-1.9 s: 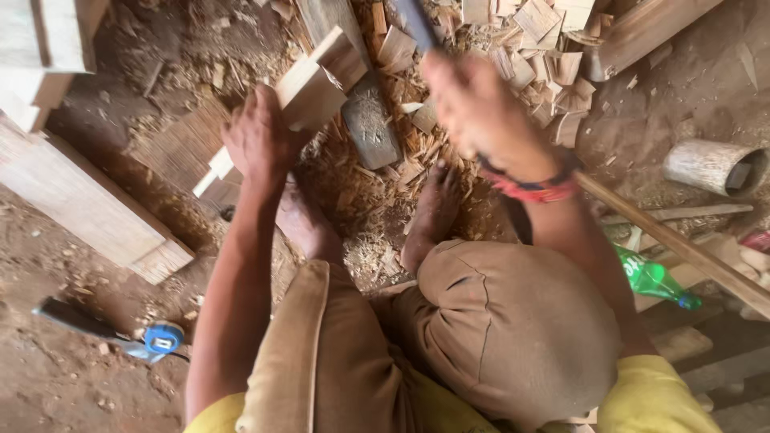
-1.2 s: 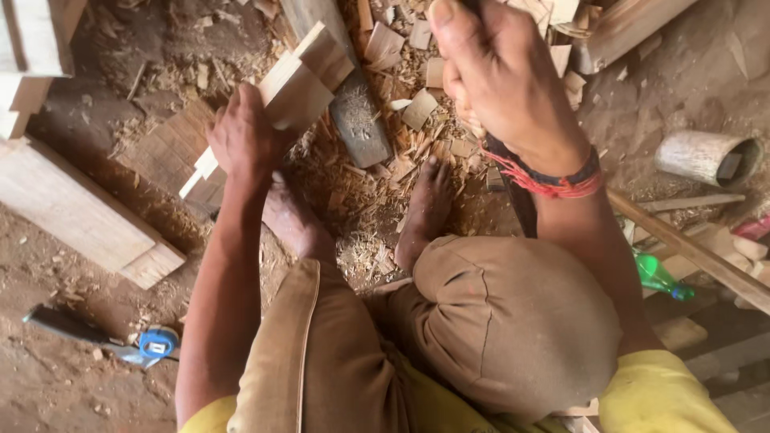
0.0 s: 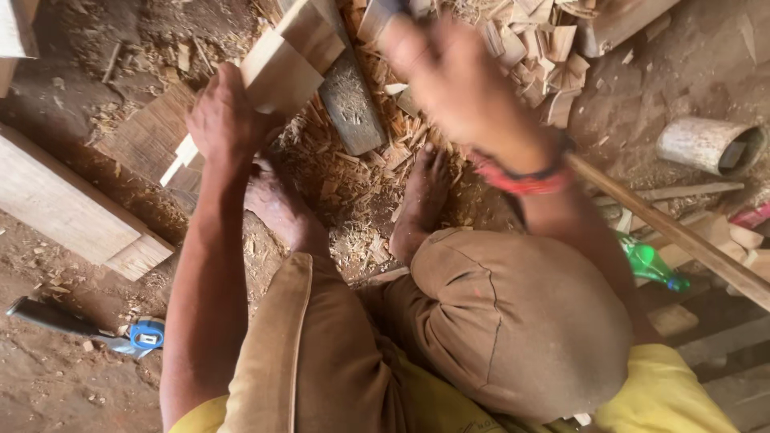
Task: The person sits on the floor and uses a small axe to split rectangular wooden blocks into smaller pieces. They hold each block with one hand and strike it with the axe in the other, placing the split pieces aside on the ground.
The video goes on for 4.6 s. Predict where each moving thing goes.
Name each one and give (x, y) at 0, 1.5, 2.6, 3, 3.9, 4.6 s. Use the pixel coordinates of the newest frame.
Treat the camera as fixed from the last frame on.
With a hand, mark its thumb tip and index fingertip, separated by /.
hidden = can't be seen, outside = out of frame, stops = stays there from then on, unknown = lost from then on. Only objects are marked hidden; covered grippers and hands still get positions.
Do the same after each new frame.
small axe with black handle: (397, 14) (390, 24) (416, 8) (386, 52) (370, 48) (367, 80)
wooden block with notched ends: (257, 94) (241, 90) (248, 87) (249, 83) (245, 91) (242, 89)
left hand: (275, 115)/(237, 85) (268, 107)/(229, 66) (277, 109)/(235, 67) (274, 107)/(233, 62) (273, 110)/(230, 73) (275, 109)/(230, 70)
right hand: (398, 42)/(413, 85) (407, 58)/(414, 92) (420, 32)/(428, 77) (401, 80)/(412, 112) (376, 61)/(390, 99) (379, 100)/(395, 130)

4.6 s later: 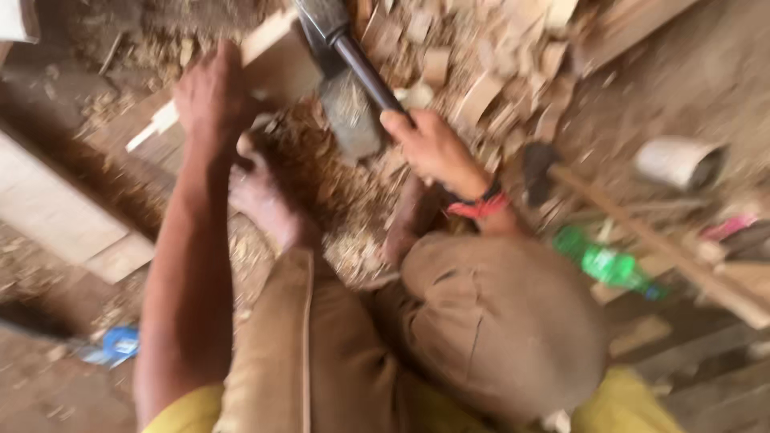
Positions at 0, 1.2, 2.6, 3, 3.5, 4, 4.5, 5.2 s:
small axe with black handle: (371, 81) (398, 40) (426, 1) (380, 104) (393, 130) (390, 136) (377, 135) (372, 130)
wooden block with notched ends: (241, 84) (244, 76) (240, 71) (229, 79) (228, 93) (88, 47) (156, 104) (196, 92)
left hand: (273, 107)/(230, 64) (271, 104)/(227, 55) (267, 96)/(227, 54) (276, 109)/(224, 40) (263, 95)/(237, 6) (65, 45)/(58, 2) (86, 111)/(106, 92) (168, 88)/(178, 85)
right hand: (382, 101)/(394, 131) (399, 72)/(407, 103) (423, 43)/(425, 75) (403, 147)/(409, 170) (411, 169)/(414, 183) (410, 174)/(413, 186) (401, 179)/(398, 182) (390, 167)/(385, 172)

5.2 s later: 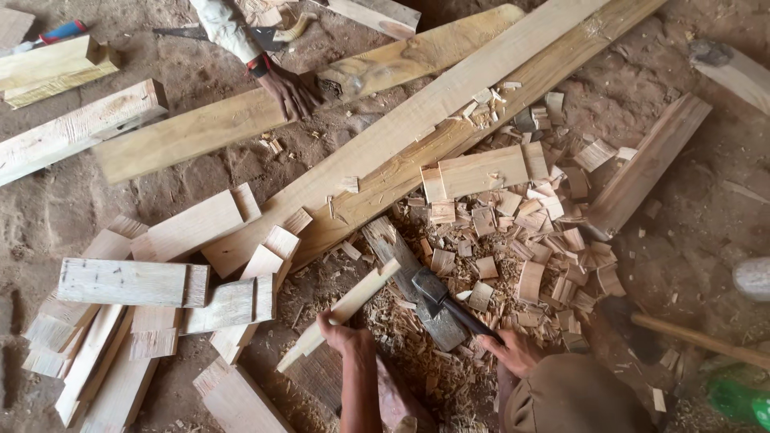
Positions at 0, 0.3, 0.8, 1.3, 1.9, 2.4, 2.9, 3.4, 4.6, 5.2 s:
wooden block with notched ends: (342, 313) (333, 292) (315, 283) (354, 324) (334, 312) (350, 341) (356, 350) (353, 347) (355, 294) (361, 294)
left hand: (328, 313)/(332, 312) (337, 292)/(316, 294) (350, 303)/(290, 281) (346, 321)/(323, 314) (318, 328)/(312, 304) (267, 332)/(304, 316) (285, 322)/(329, 310) (285, 327)/(318, 307) (365, 318)/(358, 266) (361, 319)/(362, 275)
right hand: (480, 339)/(480, 346) (486, 341)/(486, 344) (489, 340)/(498, 346) (490, 343)/(493, 349) (474, 344)/(479, 355) (485, 340)/(492, 352) (492, 342)/(505, 362) (489, 343)/(498, 361) (494, 349)/(504, 363) (495, 350)/(504, 363)

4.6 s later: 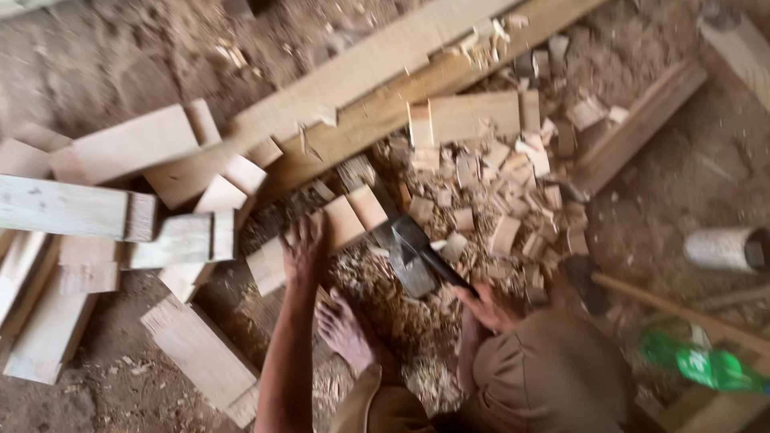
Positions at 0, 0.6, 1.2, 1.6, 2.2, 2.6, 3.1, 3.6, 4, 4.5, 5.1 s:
small axe with black handle: (434, 261) (436, 265) (438, 259) (431, 188) (419, 182) (414, 191) (404, 188) (410, 211) (393, 214) (400, 214) (399, 223)
wooden block with notched ends: (319, 238) (326, 238) (335, 249) (336, 250) (332, 254) (333, 256) (330, 253) (327, 253) (323, 259) stops
left hand: (330, 263)/(322, 209) (326, 264)/(327, 218) (356, 280)/(322, 218) (358, 278)/(327, 231) (351, 279)/(324, 233) stops
right hand: (459, 293)/(467, 306) (460, 294)/(467, 305) (466, 294)/(467, 301) (461, 233)/(466, 250) (445, 219)/(450, 238) (432, 219)/(436, 237) (424, 213)/(429, 232) (428, 232)/(441, 254) (415, 230)/(428, 250) (420, 223)/(431, 243) (417, 239)/(427, 256)

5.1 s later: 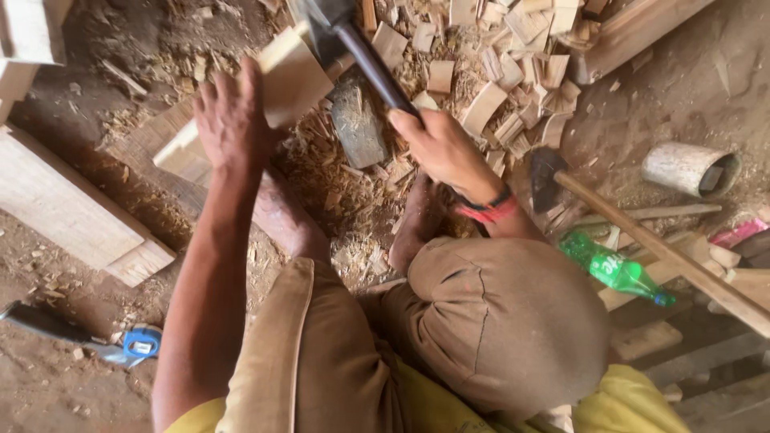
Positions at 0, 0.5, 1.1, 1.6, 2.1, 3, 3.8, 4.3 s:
small axe with black handle: (377, 75) (376, 72) (373, 78) (382, 62) (432, 45) (395, 56) (375, 102) (377, 109)
wooden block with notched ends: (250, 106) (252, 103) (249, 101) (251, 93) (256, 99) (252, 101) (229, 93) (232, 103)
left hand: (285, 142)/(248, 61) (282, 141)/(246, 59) (282, 140)/(243, 56) (278, 136)/(235, 52) (278, 138)/(242, 58) (283, 139)/(240, 56) (277, 130)/(220, 24) (250, 129)/(247, 45)
right hand: (397, 107)/(404, 134) (398, 99)/(410, 130) (392, 103)/(400, 132) (398, 87)/(405, 118) (430, 75)/(434, 112) (411, 94)/(413, 120) (394, 145)/(401, 167) (395, 153)/(398, 165)

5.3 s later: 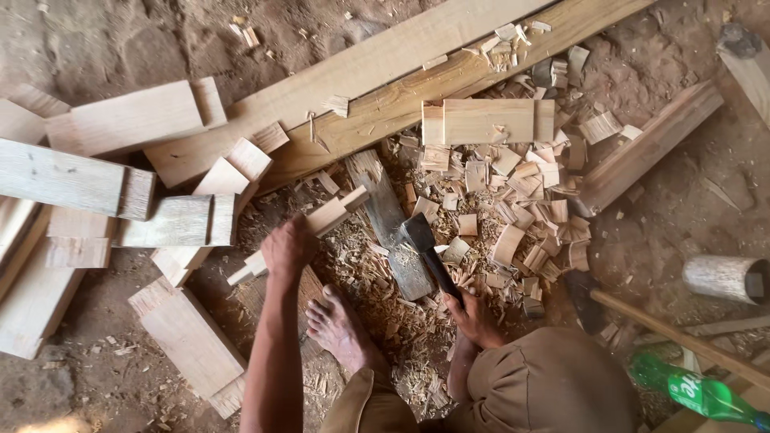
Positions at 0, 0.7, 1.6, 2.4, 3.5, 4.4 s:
small axe with black handle: (436, 265) (425, 248) (434, 244) (434, 193) (417, 212) (430, 189)
wooden block with notched ends: (301, 236) (313, 244) (322, 255) (325, 253) (322, 248) (321, 246)
left hand: (295, 218)/(300, 240) (340, 269)/(317, 207) (350, 275)/(328, 217) (351, 275)/(329, 218) (351, 270)/(324, 213) (348, 271)/(321, 216)
right hand: (450, 296)/(449, 303) (445, 281)/(441, 287) (454, 267)/(453, 284) (458, 225)/(456, 244) (438, 243)/(439, 259) (438, 211)/(443, 232)

